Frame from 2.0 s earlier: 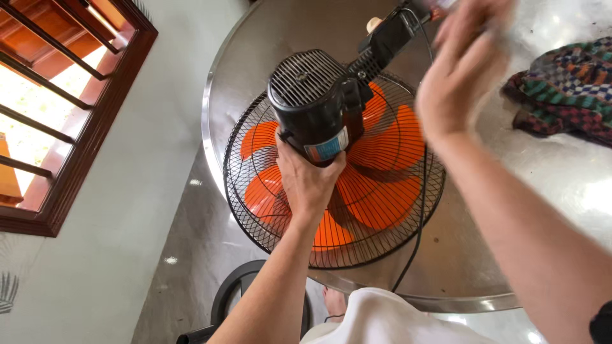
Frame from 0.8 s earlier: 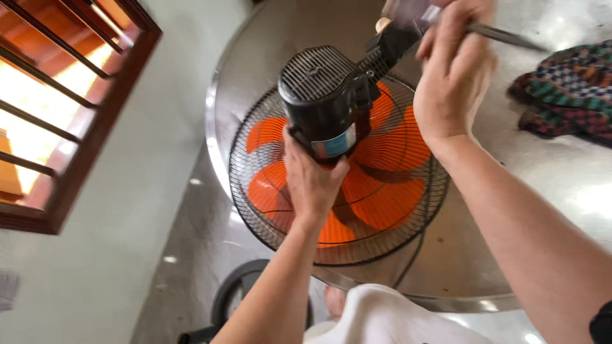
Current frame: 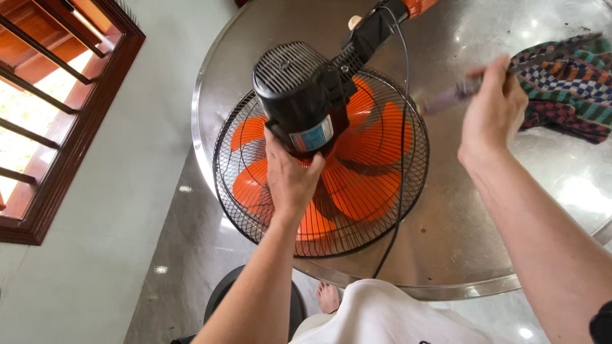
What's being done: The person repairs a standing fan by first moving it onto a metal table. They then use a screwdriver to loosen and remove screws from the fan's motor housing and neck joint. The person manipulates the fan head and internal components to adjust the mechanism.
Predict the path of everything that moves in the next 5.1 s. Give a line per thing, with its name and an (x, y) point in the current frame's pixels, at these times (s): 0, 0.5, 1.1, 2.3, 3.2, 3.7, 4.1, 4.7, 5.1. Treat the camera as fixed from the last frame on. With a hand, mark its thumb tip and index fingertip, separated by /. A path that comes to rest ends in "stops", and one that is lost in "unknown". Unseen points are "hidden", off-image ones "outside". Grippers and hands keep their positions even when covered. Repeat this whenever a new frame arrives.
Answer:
black fan with orange blades: (320, 136) (323, 138) (324, 138) (322, 137) (345, 121) (348, 124) (363, 134) (367, 137) (385, 135)
screwdriver with clear purple handle: (502, 75) (449, 155) (482, 147) (454, 164) (595, 86) (570, 167) (506, 215) (462, 237) (450, 201)
left hand: (320, 156)/(265, 121) (315, 178)/(266, 160) (305, 179)/(260, 162) (317, 221)/(288, 182) (339, 212)/(363, 154) (438, 158)/(420, 170) (468, 191)/(429, 176) (408, 225)/(363, 210) (401, 249)/(382, 239)
right hand: (503, 61)/(474, 85) (414, 135)/(423, 143) (451, 152)/(473, 134) (431, 154)/(429, 147) (564, 91)/(580, 93) (522, 170)/(531, 178) (463, 205)/(474, 213) (424, 223)/(417, 224) (417, 189)/(416, 193)

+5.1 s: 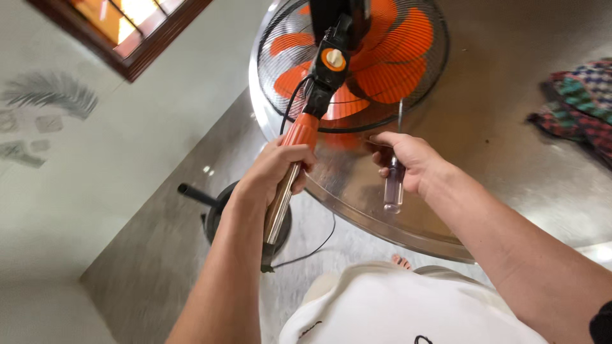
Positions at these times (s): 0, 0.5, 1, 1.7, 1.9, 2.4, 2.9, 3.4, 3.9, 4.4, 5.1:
black fan with orange blades: (344, 53) (352, 46) (360, 55) (359, 66) (359, 66) (355, 58) (344, 52) (329, 54) (330, 58) (331, 50) (358, 54)
screwdriver with clear purple handle: (396, 161) (392, 159) (391, 154) (392, 153) (392, 153) (389, 159) (390, 163) (385, 161) (414, 147) (515, 92) (459, 133)
left hand: (314, 157)/(309, 150) (322, 135)/(304, 117) (300, 112)/(289, 121) (293, 131)/(291, 141) (292, 137)/(287, 145) (295, 128)/(290, 132) (303, 131)/(294, 117) (309, 145)/(303, 125) (334, 127)/(325, 114) (452, 118)/(384, 101) (367, 97)/(390, 92)
right hand: (372, 137)/(370, 141) (368, 138)/(365, 140) (373, 134)/(367, 134) (376, 130)/(370, 130) (375, 131)/(370, 131) (373, 138)/(371, 142) (375, 140)/(369, 140) (371, 137)/(367, 138) (405, 122)/(405, 116) (521, 73)/(502, 67) (459, 98)/(452, 94)

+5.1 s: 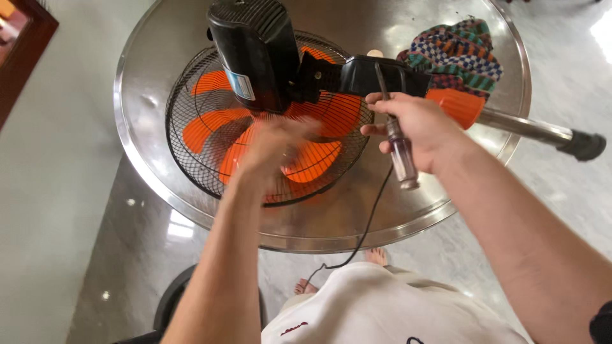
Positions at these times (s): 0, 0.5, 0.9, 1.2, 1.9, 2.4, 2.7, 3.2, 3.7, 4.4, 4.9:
black fan with orange blades: (282, 100) (275, 92) (270, 92) (269, 65) (274, 109) (271, 108) (260, 90) (260, 90) (260, 90) (260, 90) (267, 85)
screwdriver with clear purple handle: (395, 129) (383, 114) (356, 86) (352, 93) (359, 58) (350, 41) (346, 37) (342, 45) (348, 43) (336, 49) (334, 59)
left hand: (312, 133)/(322, 120) (282, 93)/(217, 72) (284, 105)/(227, 95) (270, 89)/(262, 84) (240, 20)/(256, 33) (208, 18)/(232, 28) (233, 64)/(241, 81) (315, 53)/(329, 61) (329, 47)/(335, 53) (326, 40)/(337, 45) (321, 48)/(334, 50)
right hand: (382, 103)/(373, 102) (369, 92)/(360, 93) (347, 63)/(342, 66) (341, 72)/(342, 81) (368, 62)/(378, 53) (362, 34)/(378, 32) (357, 31)/(374, 25) (345, 38)/(363, 25) (359, 25)/(372, 32) (348, 22)/(357, 58) (326, 57)/(330, 58)

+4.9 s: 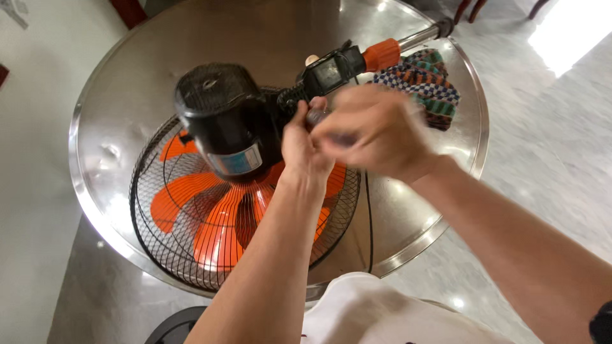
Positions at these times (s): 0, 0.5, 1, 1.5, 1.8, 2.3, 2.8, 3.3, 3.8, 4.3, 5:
black fan with orange blades: (253, 155) (260, 162) (255, 156) (264, 141) stops
screwdriver with clear purple handle: (320, 121) (332, 109) (322, 87) (343, 70) (327, 81) (343, 82) (336, 88) (319, 82) (317, 80) (316, 81) (323, 79)
left hand: (301, 103)/(316, 105) (307, 99)/(323, 94) (320, 130)/(316, 117) (315, 136)/(316, 135) (304, 106)/(323, 114) (319, 80)/(322, 90) (309, 84)/(315, 93) (301, 77)/(310, 84) (303, 75)/(314, 83) (301, 79)/(311, 81) (306, 80)/(310, 82)
right hand: (317, 131)/(322, 132) (343, 98)/(346, 104) (337, 45)/(332, 42) (332, 65)/(330, 53) (326, 90)/(342, 66) (343, 89)/(357, 51) (350, 76)/(372, 96) (324, 83)/(338, 52) (335, 82)/(337, 59) (331, 76)/(337, 54) (331, 70)/(346, 65)

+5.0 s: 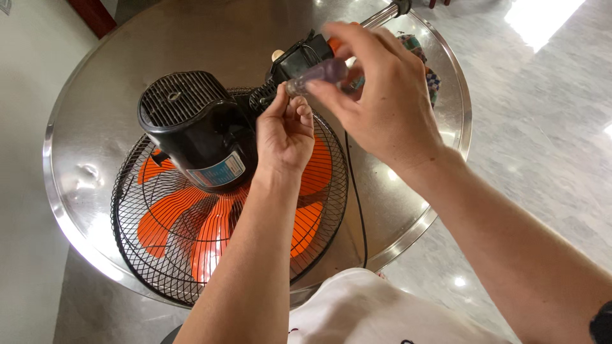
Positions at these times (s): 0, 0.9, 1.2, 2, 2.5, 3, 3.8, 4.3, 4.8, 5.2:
screwdriver with clear purple handle: (296, 86) (302, 93) (305, 96) (296, 87) (298, 86) (306, 87) (305, 84) (302, 78) (302, 88) (306, 88)
left hand: (280, 85)/(285, 88) (280, 87)/(289, 87) (285, 87)/(293, 94) (278, 83)/(286, 93) (279, 81)/(294, 90) (291, 82)/(298, 84) (285, 71)/(297, 85) (283, 75)/(295, 88) (283, 73)/(296, 90) (292, 77)/(305, 96)
right hand: (300, 81)/(317, 71) (303, 93)/(322, 85) (301, 81)/(317, 60) (312, 83)/(327, 82) (314, 81)/(338, 92) (315, 75)/(328, 69) (312, 84)/(319, 55) (310, 83)/(326, 59) (317, 91)/(321, 63) (322, 94)/(318, 68)

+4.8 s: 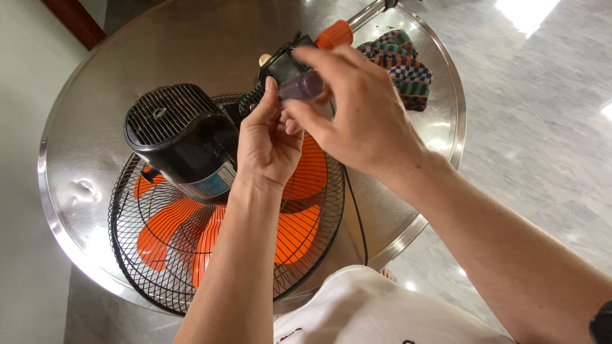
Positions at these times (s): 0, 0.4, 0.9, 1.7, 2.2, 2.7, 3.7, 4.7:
screwdriver with clear purple handle: (285, 92) (289, 92) (292, 94) (293, 88) (294, 93) (291, 93) (291, 98) (296, 98)
left hand: (266, 77)/(281, 94) (276, 80)/(290, 99) (280, 82)/(293, 97) (277, 78)/(291, 96) (280, 80)/(299, 100) (275, 78)/(296, 98) (271, 84)/(297, 99) (278, 84)/(295, 112)
right hand: (299, 96)/(302, 66) (304, 98)/(299, 71) (312, 95)/(306, 77) (302, 83)/(314, 65) (303, 99)/(304, 66) (320, 97)/(304, 70) (291, 110)/(305, 85) (302, 102)/(319, 76)

